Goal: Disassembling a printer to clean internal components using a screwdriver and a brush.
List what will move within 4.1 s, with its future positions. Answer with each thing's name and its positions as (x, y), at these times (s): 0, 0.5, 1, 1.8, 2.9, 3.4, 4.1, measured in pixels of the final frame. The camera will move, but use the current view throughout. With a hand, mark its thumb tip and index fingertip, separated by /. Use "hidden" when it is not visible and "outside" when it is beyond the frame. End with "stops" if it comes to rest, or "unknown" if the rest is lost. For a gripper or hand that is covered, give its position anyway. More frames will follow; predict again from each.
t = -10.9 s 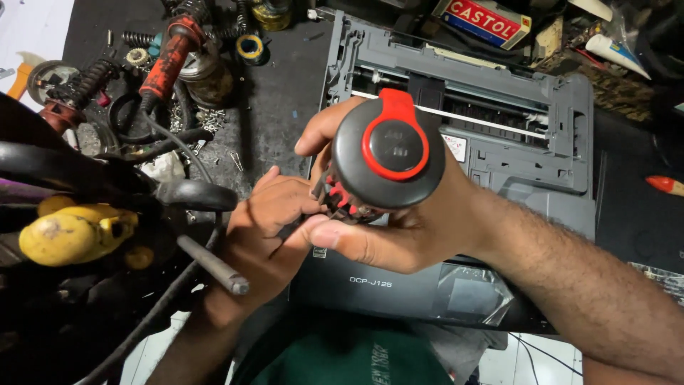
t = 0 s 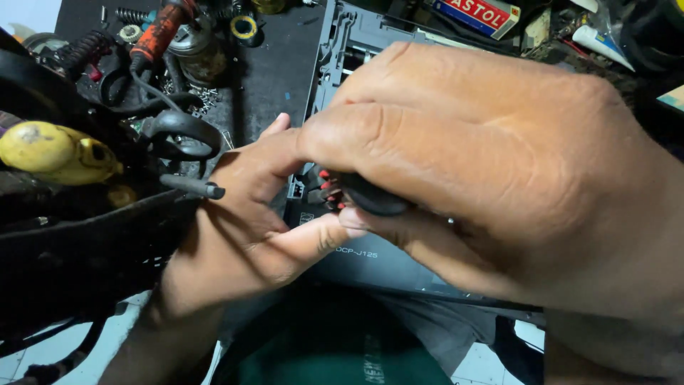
black and red multi-bit screwdriver: hidden (349, 187) (337, 171) (325, 170) (474, 308) (593, 314) (605, 285)
left hand: (360, 213)/(350, 137) (349, 216)/(339, 128) (345, 207)/(331, 173) (348, 206)/(325, 179) (504, 307)/(538, 284) (460, 306)/(502, 270) (371, 295)/(397, 216)

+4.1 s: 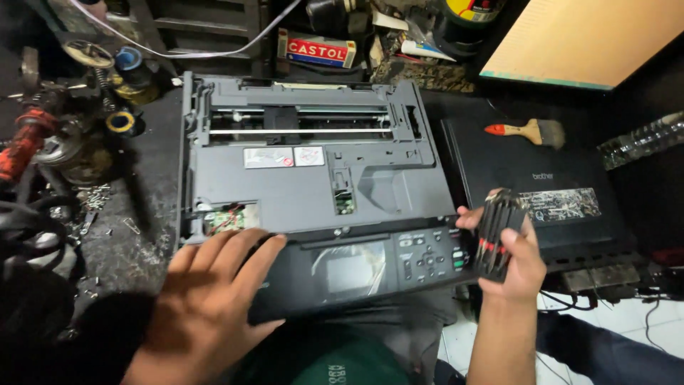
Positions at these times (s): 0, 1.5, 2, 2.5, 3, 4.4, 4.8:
black and red multi-bit screwdriver: (498, 235) (421, 196) hidden hidden hidden hidden hidden
wooden paintbrush with red-tipped handle: (527, 132) (506, 122) (475, 102) (376, 118) (408, 176) (304, 55) (249, 55)
left hand: (290, 319)/(279, 238) (226, 293)/(221, 267) (241, 282)/(267, 241) (305, 322)/(253, 246) (294, 329)/(254, 251) (287, 323)/(254, 250) (285, 326)/(253, 251)
right hand: (504, 234)/(493, 199) (504, 129)/(511, 102) (479, 100)/(488, 81) (357, 119)/(365, 96) (395, 169)/(392, 173) (292, 52)/(311, 46) (237, 54)/(239, 49)

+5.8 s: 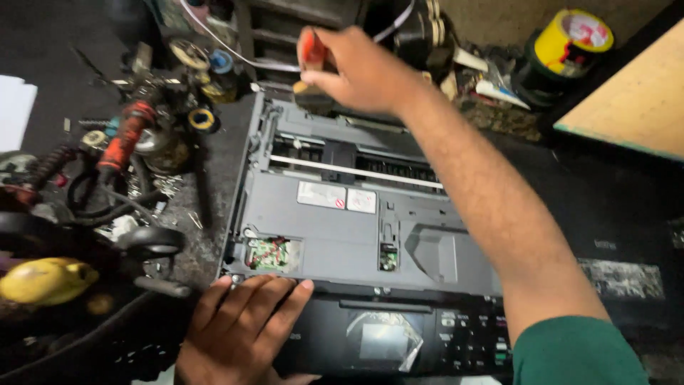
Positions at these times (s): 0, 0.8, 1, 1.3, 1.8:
wooden paintbrush with red-tipped handle: (313, 75) (320, 71) (399, 79) (485, 94) (512, 166)
left hand: (326, 369)/(305, 284) (327, 366)/(306, 279) (322, 366)/(305, 279) (329, 355)/(306, 272) (293, 299)/(310, 273)
right hand: (301, 78)/(310, 75) (308, 74)/(314, 76) (395, 76)/(396, 85) (486, 88)/(485, 95) (502, 167)/(505, 168)

